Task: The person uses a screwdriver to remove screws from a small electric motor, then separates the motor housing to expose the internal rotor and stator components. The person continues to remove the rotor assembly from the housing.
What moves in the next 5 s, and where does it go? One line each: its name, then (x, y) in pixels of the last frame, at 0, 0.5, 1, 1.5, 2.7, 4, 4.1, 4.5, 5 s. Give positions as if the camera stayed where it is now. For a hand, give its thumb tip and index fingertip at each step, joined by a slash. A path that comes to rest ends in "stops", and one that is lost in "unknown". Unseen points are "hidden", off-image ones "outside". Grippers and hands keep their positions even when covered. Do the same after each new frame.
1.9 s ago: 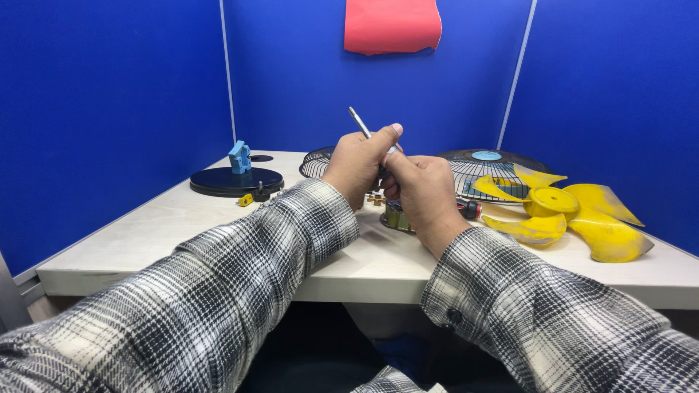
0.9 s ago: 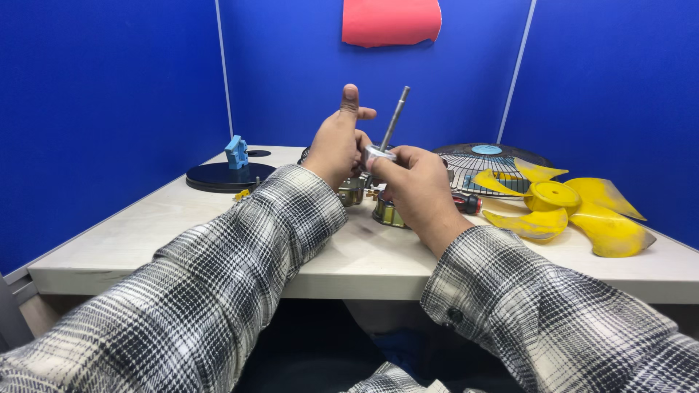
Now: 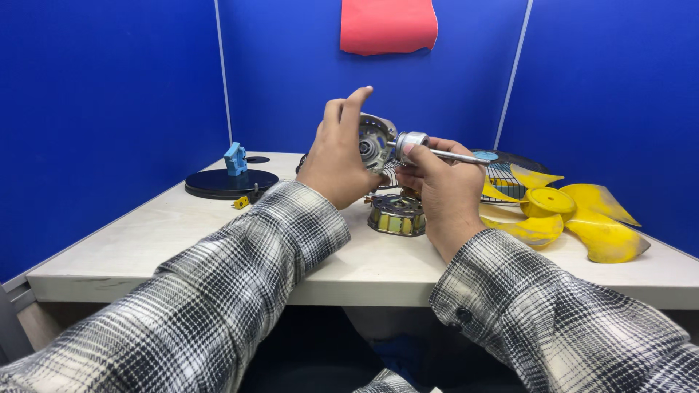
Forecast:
silver rotor with shaft: (412, 147) (426, 149) (443, 160) (446, 161) (457, 156) (418, 151) (407, 151) (394, 155) (396, 154)
silver motor end cap with mounting tabs: (374, 142) (364, 140) hidden hidden (339, 199) (344, 163) (354, 156) (370, 151) (380, 152)
brass-colored motor housing cup: (396, 215) (396, 215) (396, 215) (396, 215) (361, 128) (399, 221) stops
left hand: (381, 186)/(367, 90) (361, 110)/(362, 122) (346, 188)/(326, 186) (409, 217)/(406, 164) (332, 91)/(373, 127) (344, 195)/(336, 102) (362, 198)/(347, 90) (386, 190)/(368, 75) (388, 189)/(391, 85)
right hand: (410, 146)/(421, 141) (434, 141)/(428, 150) (452, 153)/(447, 158) (457, 154)/(453, 159) (480, 145)/(457, 159) (424, 151)/(430, 141) (411, 149)/(417, 143) (395, 153)/(405, 144) (398, 147)/(407, 151)

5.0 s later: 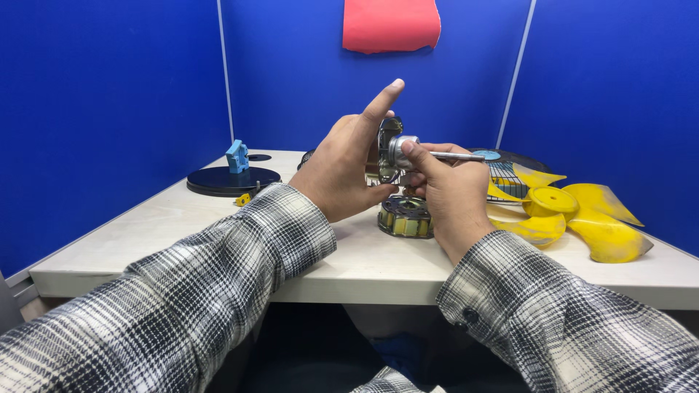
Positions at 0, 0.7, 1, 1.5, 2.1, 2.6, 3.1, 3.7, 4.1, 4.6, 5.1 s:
silver rotor with shaft: (403, 152) (398, 151) (393, 147) (384, 149) (369, 151) (373, 137) (339, 151) (356, 139) (361, 140) (365, 152) (352, 152)
silver motor end cap with mounting tabs: (388, 148) (384, 144) (380, 138) (372, 138) (356, 139) (360, 126) (332, 157) (344, 128) (348, 127) (348, 141) (338, 142)
left hand: (394, 187)/(399, 81) (397, 193)/(388, 119) (393, 175)/(388, 131) (378, 168)/(373, 143) (357, 160)/(350, 142) (379, 150)/(356, 129) (338, 152)/(329, 160) (359, 152)/(331, 131) (365, 158)/(340, 130) (380, 168)/(366, 134) (365, 163)/(346, 138)
right hand: (405, 144)/(414, 149) (394, 162)/(408, 132) (390, 164)/(403, 129) (393, 161)/(404, 151) (403, 156)/(403, 192) (414, 150)/(406, 193) (414, 167)/(415, 179) (391, 185)/(392, 189) (396, 169)/(395, 168) (412, 153)/(425, 151) (425, 181)/(445, 154)

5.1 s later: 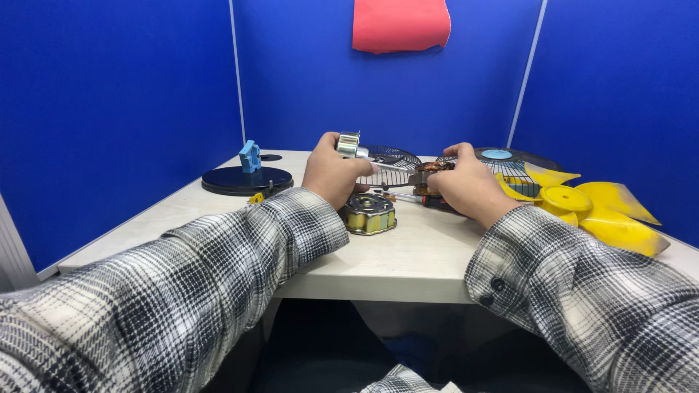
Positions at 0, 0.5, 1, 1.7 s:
silver motor end cap with mounting tabs: (347, 145) (346, 144) (332, 147) (352, 156)
stator with copper windings: (435, 180) (430, 182) (452, 122) (396, 157)
left hand: (374, 165)/(356, 142) (374, 158)/(355, 139) (351, 142)/(344, 146) (366, 145)/(377, 150)
right hand: (433, 184)/(453, 157) (413, 197)/(440, 161) (410, 152)/(475, 94) (369, 188)/(415, 147)

